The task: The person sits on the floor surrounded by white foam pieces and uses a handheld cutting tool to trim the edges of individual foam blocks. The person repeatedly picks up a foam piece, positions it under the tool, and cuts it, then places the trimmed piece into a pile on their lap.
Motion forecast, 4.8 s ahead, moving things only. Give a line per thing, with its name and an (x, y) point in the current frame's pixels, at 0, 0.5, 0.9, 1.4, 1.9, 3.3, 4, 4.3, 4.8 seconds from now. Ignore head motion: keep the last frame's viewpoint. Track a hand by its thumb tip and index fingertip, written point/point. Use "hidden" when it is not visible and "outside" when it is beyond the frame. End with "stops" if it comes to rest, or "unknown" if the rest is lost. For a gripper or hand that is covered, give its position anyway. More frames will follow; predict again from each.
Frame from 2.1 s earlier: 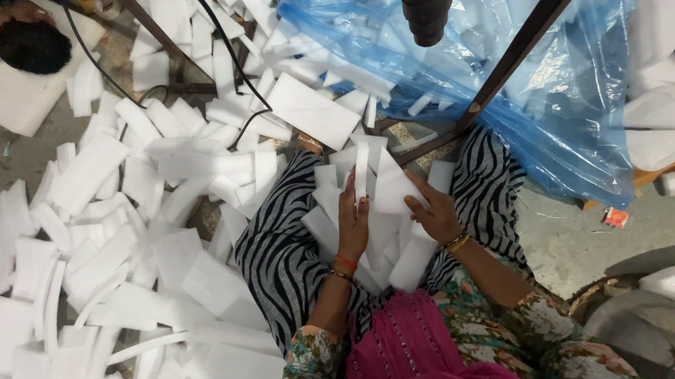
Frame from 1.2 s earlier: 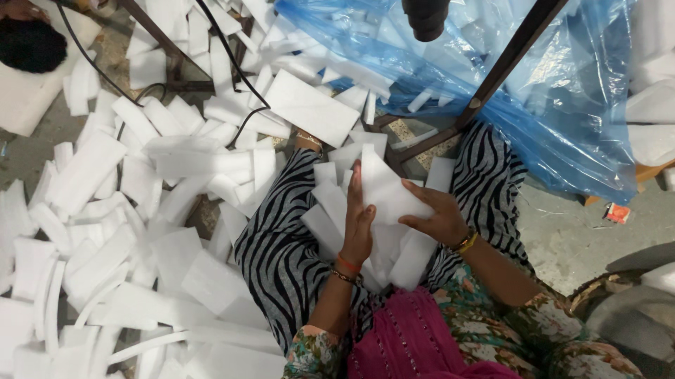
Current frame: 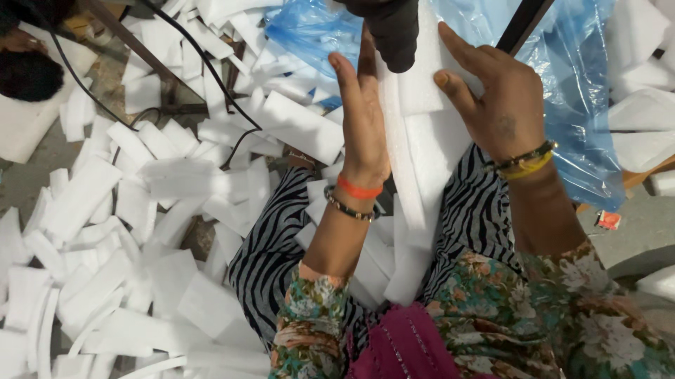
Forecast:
white foam strip with attached triangle (corner piece): (406, 142) (387, 213) (376, 219) (395, 175) (346, 194) (385, 211) (387, 213) (391, 206) (393, 137)
white foam triangle: (430, 68) (411, 182) (393, 200) (416, 192) hidden hidden hidden hidden hidden
left hand: (335, 62)/(369, 16) (375, 203)/(365, 150) (380, 209)/(360, 178) (394, 219)/(375, 202) (342, 211)/(337, 203) (372, 220)/(361, 201) (372, 215)/(366, 198) (376, 208)/(371, 189) (376, 145)/(373, 115)
right hand: (432, 79)/(447, 30) (423, 205)/(427, 156) (405, 213)/(405, 181) (408, 206)/(402, 202) (392, 223)/(391, 232) (408, 216)/(406, 189) (408, 221)/(404, 196) (415, 217)/(409, 191) (424, 157)/(409, 122)

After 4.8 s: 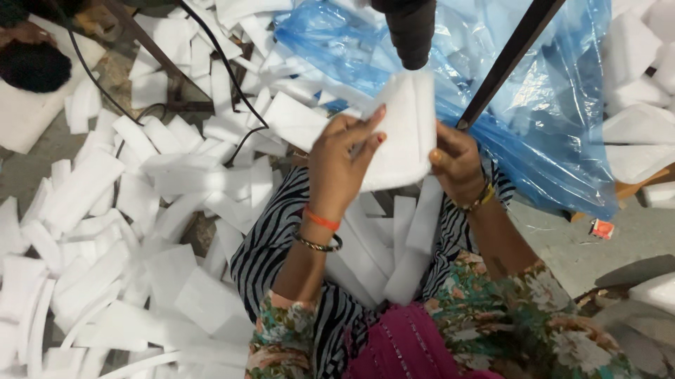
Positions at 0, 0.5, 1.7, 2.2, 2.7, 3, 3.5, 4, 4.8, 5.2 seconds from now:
white foam strip with attached triangle (corner piece): (403, 132) (384, 94) (369, 227) (369, 224) (379, 223) (403, 210) (391, 197) (386, 206) (394, 208) (398, 204)
left hand: (385, 138)/(384, 107) (366, 60)/(352, 44) (356, 208)/(353, 208) (346, 206)/(351, 197) (363, 214)/(354, 196) (380, 242)/(384, 226) (379, 216)/(360, 193) (378, 217)/(366, 192) (380, 214)/(374, 192) (380, 206)/(379, 187)
right hand: (433, 153)/(419, 117) (430, 93)/(416, 54) (378, 247)/(370, 219) (382, 238)/(374, 213) (402, 215)/(399, 193) (424, 198)/(394, 211) (409, 209)/(415, 176) (413, 216)/(411, 184) (413, 219)/(412, 191) (420, 220)/(418, 193)

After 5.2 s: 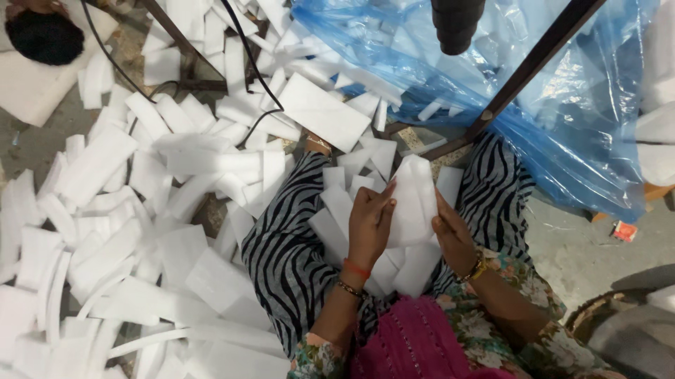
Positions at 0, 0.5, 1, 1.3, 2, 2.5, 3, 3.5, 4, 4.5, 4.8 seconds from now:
white foam strip with attached triangle (corner piece): (412, 202) (420, 183) (413, 170) (431, 125) (424, 152) (399, 208) (377, 231) (376, 228) (377, 228) (391, 212) (399, 206)
left hand: (394, 203)/(394, 183) (397, 188)/(396, 165) (393, 174)/(390, 147) (411, 117)/(413, 81) (406, 148)/(398, 112) (388, 209)/(377, 190) (363, 205)/(356, 207) (360, 206)/(354, 209) (359, 206)/(352, 206) (391, 211)/(375, 183) (400, 219)/(396, 192)
right hand: (434, 219)/(432, 191) (443, 202)/(438, 174) (470, 181)/(431, 151) (510, 138)/(449, 97) (439, 185)/(446, 126) (404, 226)/(412, 189) (381, 235)/(374, 209) (381, 236)/(373, 210) (382, 237)/(373, 210) (402, 216)/(404, 186) (408, 214)/(416, 176)

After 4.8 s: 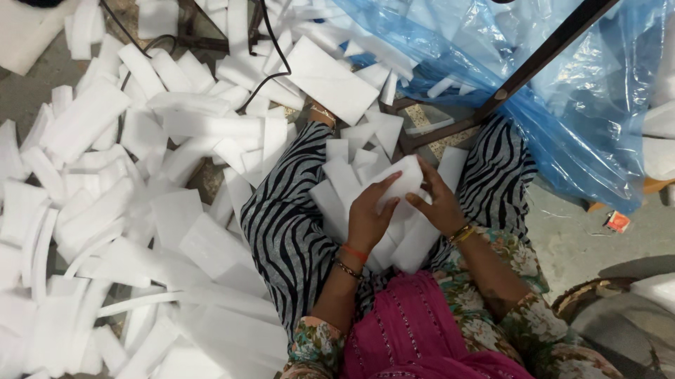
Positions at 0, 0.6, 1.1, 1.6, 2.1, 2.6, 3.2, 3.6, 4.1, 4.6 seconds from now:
white foam strip with attached triangle (corner piece): (399, 187) (382, 162) (406, 192) (400, 200) (534, 174) hidden hidden hidden hidden hidden
long curved white foam strip: (382, 209) (382, 209) (382, 209) (382, 209) (382, 209) (382, 209) (382, 203) (360, 205) (347, 203) (350, 213)
white foam triangle: (387, 128) (387, 128) (387, 128) (387, 128) (387, 128) (387, 128) (386, 128) (395, 174) (393, 168) (381, 180)
left hand: (398, 201)/(398, 172) (372, 187)/(356, 162) (396, 196)/(387, 169) (392, 193)/(386, 173) (340, 160)/(339, 151) (371, 190)/(365, 170) (385, 188)/(373, 166) (356, 161)/(343, 151) (335, 151)/(320, 143) (352, 164)/(342, 154)
right hand: (407, 195)/(418, 157) (411, 197)/(406, 184) (413, 192)/(420, 161) (404, 199)/(408, 168) (529, 187)/(538, 152) (470, 127)/(465, 129) (383, 146)/(389, 130) (415, 180)/(410, 168) (416, 179)/(420, 163) (399, 189)/(411, 171)

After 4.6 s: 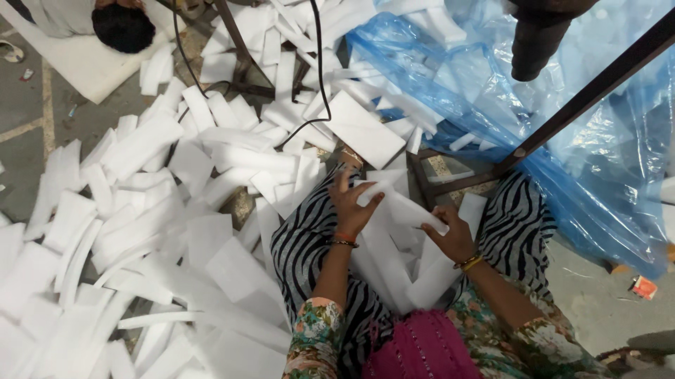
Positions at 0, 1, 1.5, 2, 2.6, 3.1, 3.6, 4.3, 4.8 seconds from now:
long curved white foam strip: (380, 240) (387, 231) (391, 238) (396, 235) (418, 224) (467, 184) (531, 130) (462, 217) (339, 212)
white foam triangle: (411, 213) (415, 204) (419, 208) (417, 209) (441, 202) (499, 151) (574, 79) (493, 179) (314, 170)
left hand: (381, 197)/(372, 187) (379, 193)/(382, 176) (389, 201)/(386, 180) (392, 203)/(387, 179) (405, 192)/(408, 161) (412, 127)/(463, 108) (464, 35)/(514, 14) (454, 190)/(439, 147) (310, 194)/(327, 185)
right hand: (423, 226)/(435, 211) (416, 220)/(426, 186) (415, 222)/(421, 192) (415, 225)/(420, 194) (434, 224)/(442, 190) (483, 171)/(492, 138) (542, 100)/(549, 62) (478, 212)/(486, 170) (411, 186)/(412, 178)

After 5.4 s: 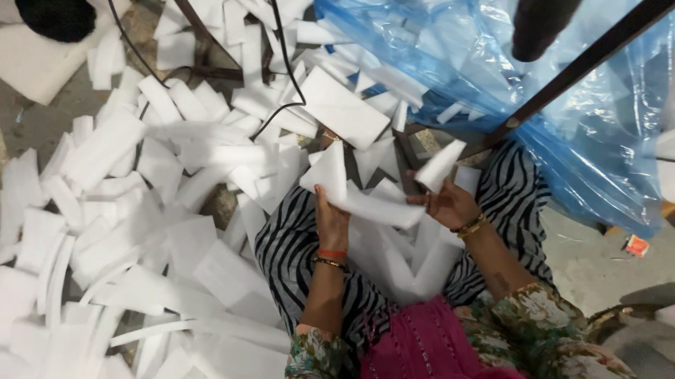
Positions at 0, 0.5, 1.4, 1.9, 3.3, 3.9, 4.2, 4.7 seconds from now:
long curved white foam strip: (371, 205) (382, 207) (375, 226) (377, 225) (383, 230) (391, 232) (408, 220) (458, 117)
white foam triangle: (327, 172) (363, 169) (398, 251) (401, 249) (404, 254) (416, 258) (430, 247) (493, 149)
white foam triangle: (440, 166) (449, 205) (406, 198) (419, 200) (410, 203) (417, 199) (434, 185) (519, 63)
left hand: (317, 188)/(327, 178) (352, 197)/(337, 176) (361, 193)/(364, 171) (376, 193)/(369, 169) (375, 206)/(372, 168) (365, 203)/(383, 167) (375, 190)/(398, 154) (413, 38)/outside
right hand: (447, 177)/(435, 189) (447, 213)/(428, 209) (418, 229)/(414, 206) (426, 214)/(428, 189) (417, 226)/(420, 193) (427, 206)/(424, 186) (439, 192)/(438, 171) (525, 55)/(534, 26)

